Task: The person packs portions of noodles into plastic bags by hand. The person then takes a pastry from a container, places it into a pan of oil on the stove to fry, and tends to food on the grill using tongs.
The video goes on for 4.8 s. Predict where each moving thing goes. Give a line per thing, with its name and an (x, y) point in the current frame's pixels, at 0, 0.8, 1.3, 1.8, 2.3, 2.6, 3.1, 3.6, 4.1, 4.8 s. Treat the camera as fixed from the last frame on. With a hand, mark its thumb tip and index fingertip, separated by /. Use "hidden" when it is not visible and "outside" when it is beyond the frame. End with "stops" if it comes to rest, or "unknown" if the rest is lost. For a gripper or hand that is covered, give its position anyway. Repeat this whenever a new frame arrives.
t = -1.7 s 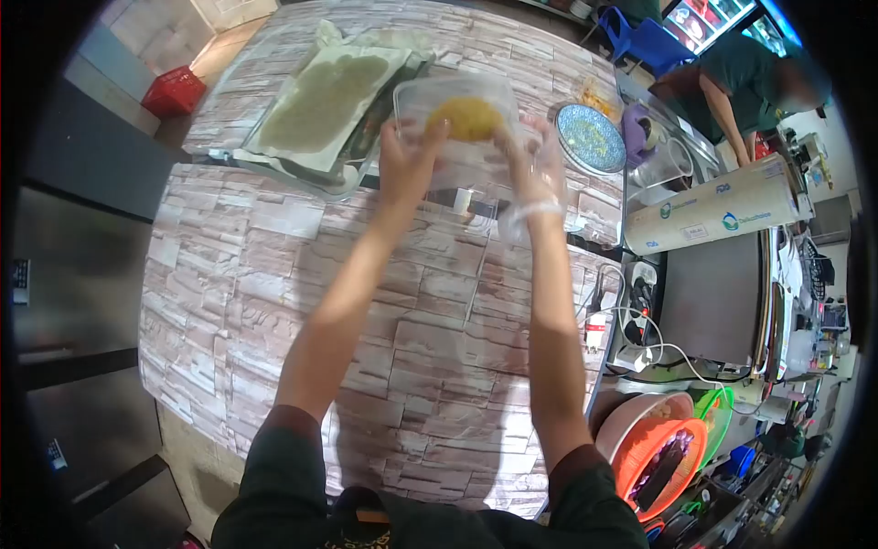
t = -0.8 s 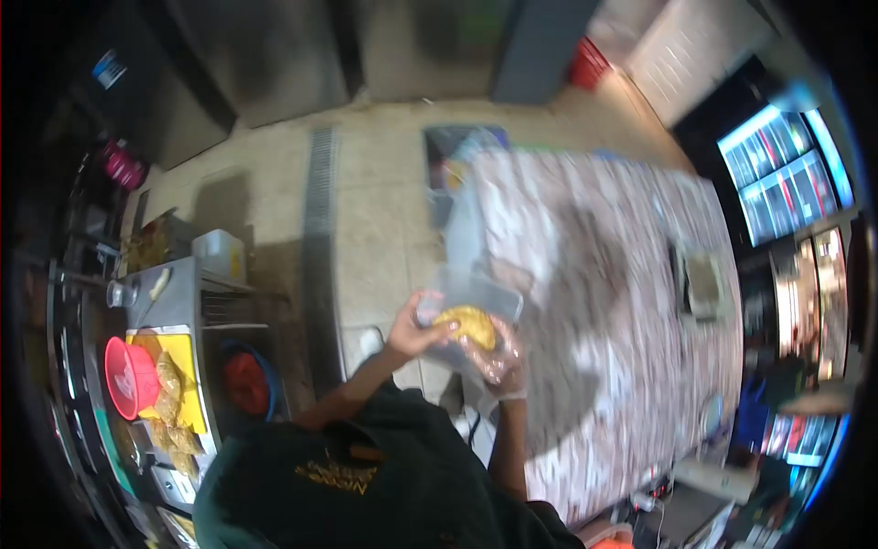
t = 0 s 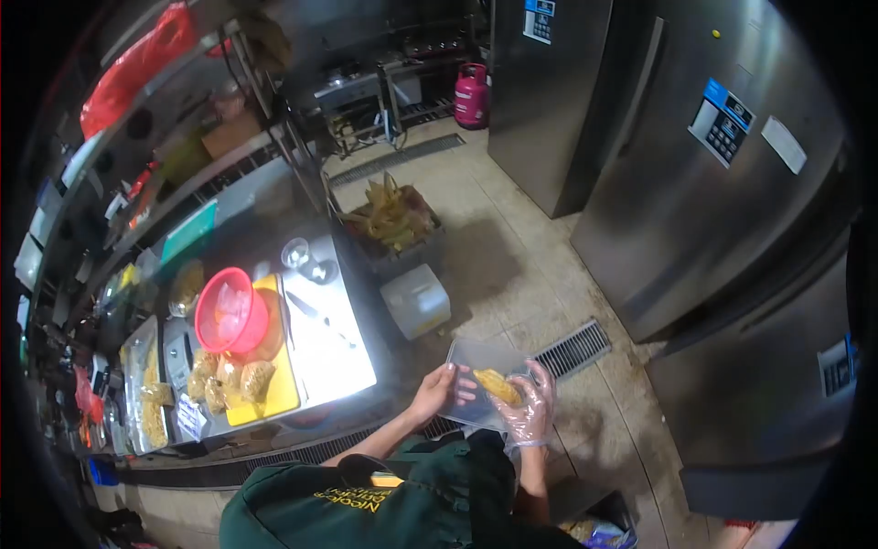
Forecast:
clear plastic container lid: (486, 383) (541, 145) (491, 99) (445, 83) (410, 58) (394, 63) (366, 68) (348, 67) (340, 73) (342, 75)
yellow half-moon pastry: (497, 387) (542, 156) (492, 109) (448, 80) (421, 58) (401, 54) (373, 51) (352, 56) (341, 59) (344, 68)
left hand: (452, 367)/(468, 372) (534, 147)/(530, 151) (482, 99)/(482, 104) (435, 81)/(436, 85) (403, 58)/(404, 61) (388, 63)/(389, 66) (360, 67)/(361, 71) (341, 68)/(343, 71) (334, 74)/(336, 77) (335, 75)/(337, 79)
right hand: (499, 400)/(513, 384) (543, 146)/(548, 142) (494, 94)/(493, 96) (448, 66)/(447, 70) (422, 47)/(421, 50) (402, 44)/(400, 46) (372, 43)/(371, 45) (349, 48)/(350, 50) (339, 55)/(339, 54) (351, 48)/(352, 49)

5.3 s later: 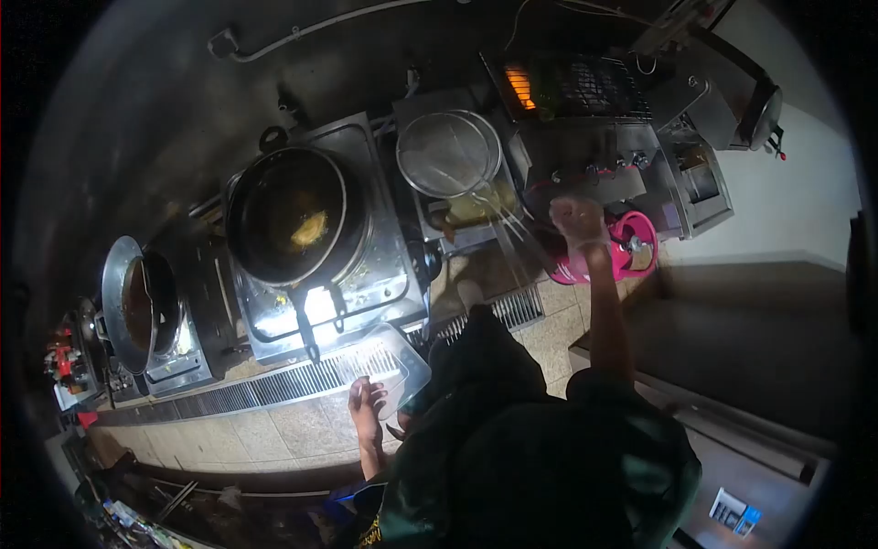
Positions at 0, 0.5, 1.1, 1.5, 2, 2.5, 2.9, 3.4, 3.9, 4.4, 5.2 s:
clear plastic container lid: (383, 371) (444, 351) (451, 366) (440, 372) (440, 496) outside outside outside outside outside outside
left hand: (364, 383)/(367, 379) (433, 367)/(428, 365) (445, 375)/(444, 376) (433, 393)/(433, 391) (443, 510)/(442, 503) outside outside outside outside (566, 521)/(564, 519) outside
right hand: (554, 209)/(556, 206) (546, 97)/(564, 93) (540, 135)/(540, 128) (454, 318)/(451, 313) (423, 464)/(431, 454) outside outside outside outside outside outside

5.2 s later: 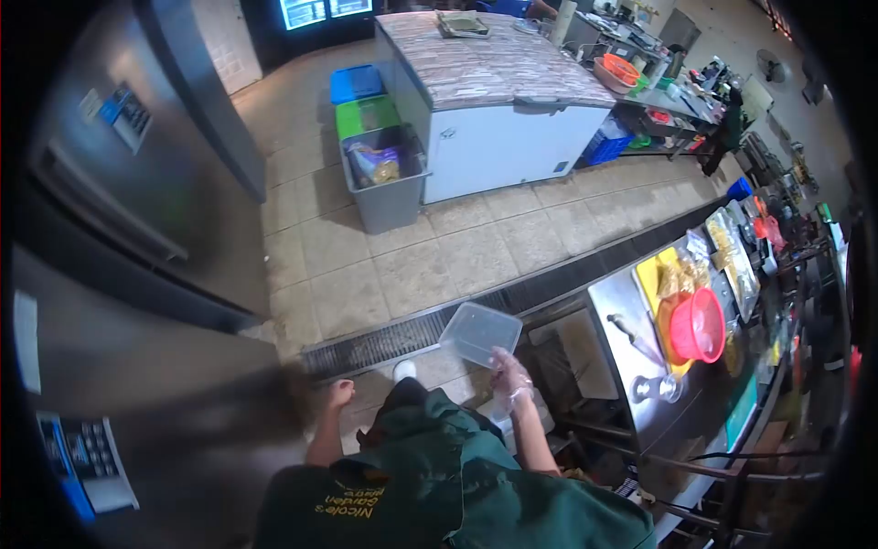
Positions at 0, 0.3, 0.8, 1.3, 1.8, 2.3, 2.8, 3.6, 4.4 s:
clear plastic container lid: (480, 335) (499, 261) (532, 136) (538, 86) (531, 66) (533, 56) (533, 56) hidden hidden
metal tray lined with greasy paper: (462, 23) (462, 23) (462, 23) (462, 23) (462, 23) (465, 23) (450, 18) (458, 67) (442, 138)
metal tongs: hidden hidden hidden hidden hidden hidden (479, 18) (461, 31) (462, 108)
left hand: (351, 383)/(353, 382) (400, 294)/(403, 289) (412, 212)/(410, 221) (477, 67)/(487, 78) (481, 31)/(481, 36) (476, 24)/(474, 30) (461, 28)/(460, 29) (487, 74)/(477, 84) (480, 160)/(467, 165)
right hand: (499, 353)/(492, 351) (515, 285)/(510, 287) (542, 144)/(537, 149) (550, 97)/(546, 101) (547, 73)/(546, 79) (565, 65)/(565, 69) (543, 44)/(542, 46) (470, 38)/(469, 39) (475, 101)/(472, 102)

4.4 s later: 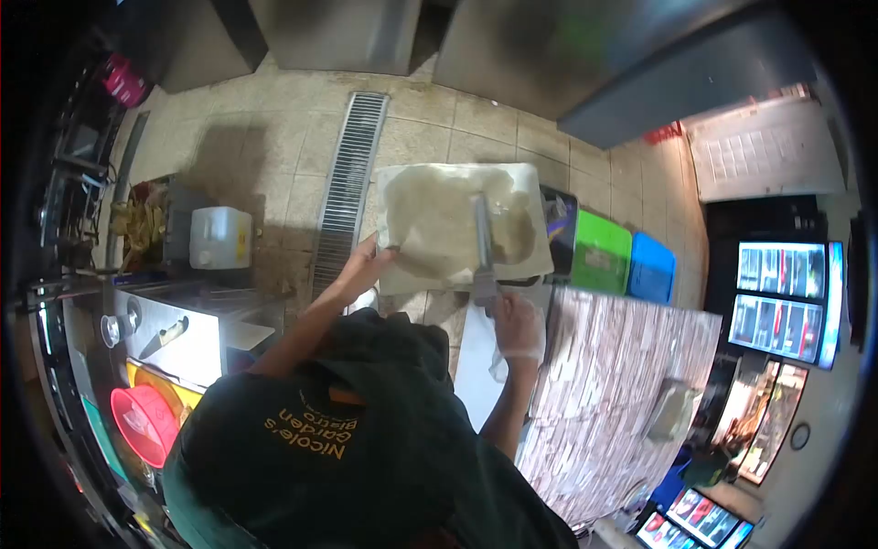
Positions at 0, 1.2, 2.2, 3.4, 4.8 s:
metal tray lined with greasy paper: (462, 224) (209, 42) (67, 191) (67, 304) (69, 306)
metal tongs: (484, 254) (198, 25) (98, 67) hidden hidden
left hand: (392, 249)/(397, 230) (200, 72)/(204, 72) (70, 172)/(72, 179) (61, 264)/(67, 266) unknown
right hand: (500, 297)/(506, 298) (205, 44)/(196, 39) (104, 55)/(102, 61) unknown

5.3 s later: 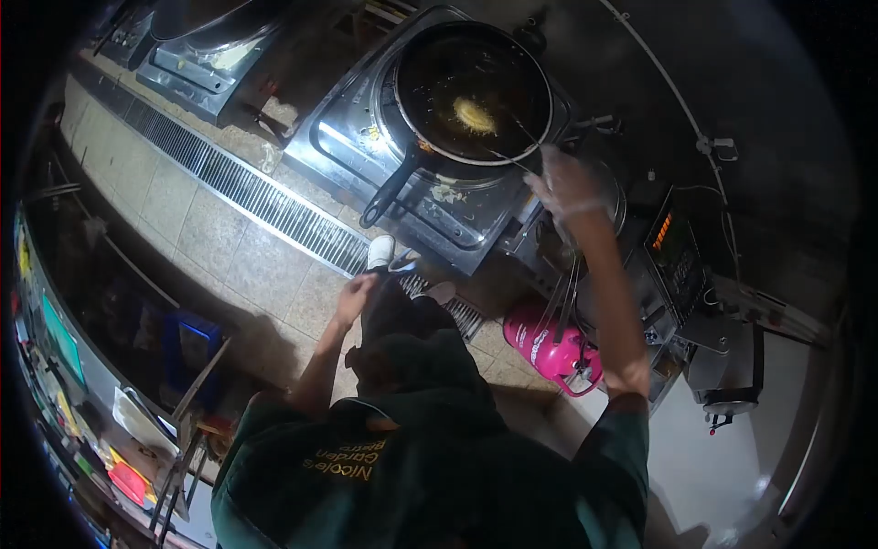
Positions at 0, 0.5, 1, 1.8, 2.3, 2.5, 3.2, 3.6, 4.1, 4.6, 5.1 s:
yellow half-moon pastry: (473, 117) (474, 103) (473, 93) (477, 86) stops
metal tongs: (523, 140) (510, 114) (502, 111) (590, 296) (631, 358) (631, 379) (641, 366) (660, 326) (672, 270) (667, 263) (680, 269)
left hand: (370, 277)/(376, 279) (338, 330)/(338, 332) (339, 285)/(344, 285) (347, 280)/(348, 280) (353, 330)/(352, 327) (373, 371)/(370, 365) (438, 359)/(431, 351) (404, 345)/(399, 344) (460, 297)/(454, 295) (438, 336)/(434, 333) (452, 333)/(447, 328)
right hand: (536, 173)/(546, 160) (525, 121)/(540, 113) (512, 122)/(531, 113) (607, 313)/(586, 300) (619, 376)/(606, 362) (620, 392)/(609, 382) (630, 379)/(622, 380) (652, 340)/(643, 345) (668, 277)/(669, 281) (667, 278)/(666, 281) (678, 288)/(667, 286)

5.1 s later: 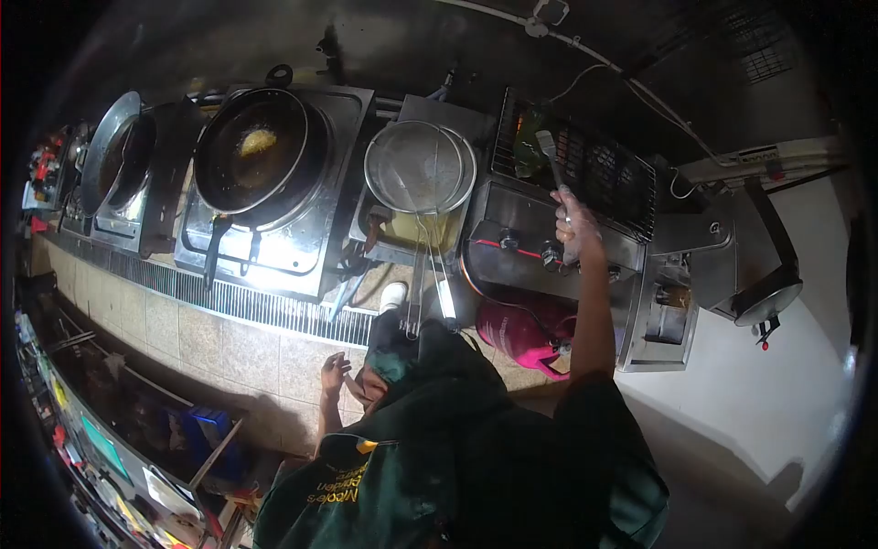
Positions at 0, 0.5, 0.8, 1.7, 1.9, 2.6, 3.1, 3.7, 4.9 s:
metal tongs: (554, 167) (535, 156) (547, 154) (541, 177) (542, 166) (544, 166) (556, 176) (552, 164) (587, 299)
left hand: (339, 355)/(343, 352) (346, 365)/(348, 364) (341, 349)/(346, 348) (335, 340)/(339, 338) (340, 347)/(344, 344) (342, 348)/(346, 346) (338, 363)/(342, 360) (341, 352)/(346, 350) (362, 233)/(368, 219)
right hand: (565, 191)/(554, 198) (540, 168)/(557, 178) (543, 169)/(563, 167) (546, 195)/(567, 193) (546, 184)/(567, 183) (554, 175)/(570, 183) (566, 184)/(552, 199) (557, 176)/(569, 192) (584, 315)/(579, 328)

